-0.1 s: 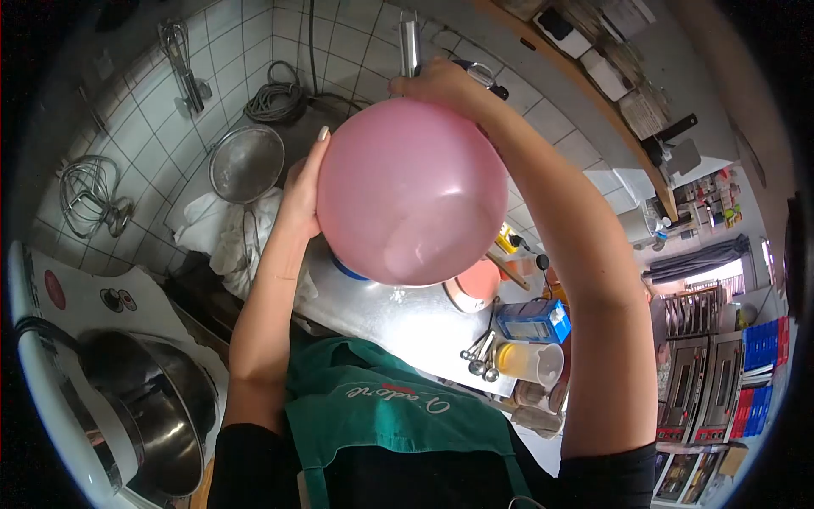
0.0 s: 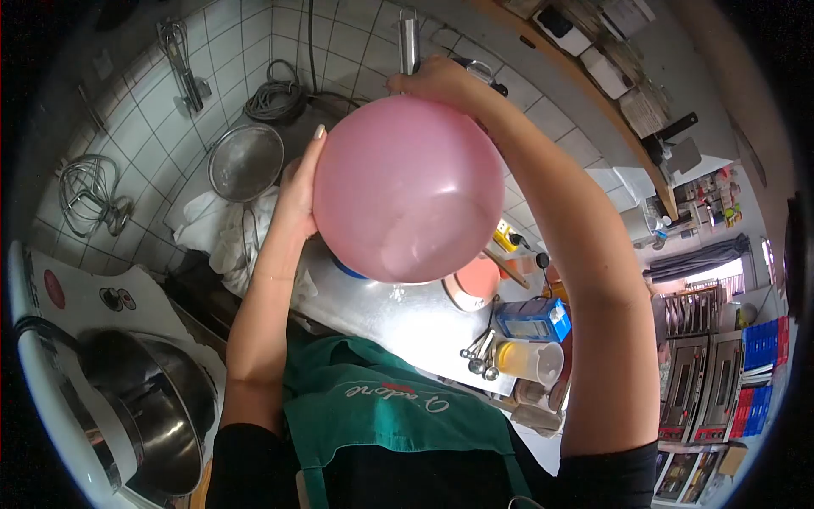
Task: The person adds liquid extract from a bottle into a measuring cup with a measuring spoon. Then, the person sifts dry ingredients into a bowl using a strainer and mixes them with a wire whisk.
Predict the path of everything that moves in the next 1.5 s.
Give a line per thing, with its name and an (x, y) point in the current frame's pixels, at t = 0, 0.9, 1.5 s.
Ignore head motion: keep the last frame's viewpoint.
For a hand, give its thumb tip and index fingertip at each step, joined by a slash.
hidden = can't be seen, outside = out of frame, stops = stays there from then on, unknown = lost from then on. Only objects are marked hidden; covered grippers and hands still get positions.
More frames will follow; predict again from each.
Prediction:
strainer with steel handle: (410, 52) (435, 51) (484, 49)
left hand: (318, 127)/(341, 147) (330, 109)/(346, 136) (310, 105)/(333, 132)
right hand: (386, 86)/(416, 93) (400, 73)/(401, 101) (451, 58)/(461, 85)

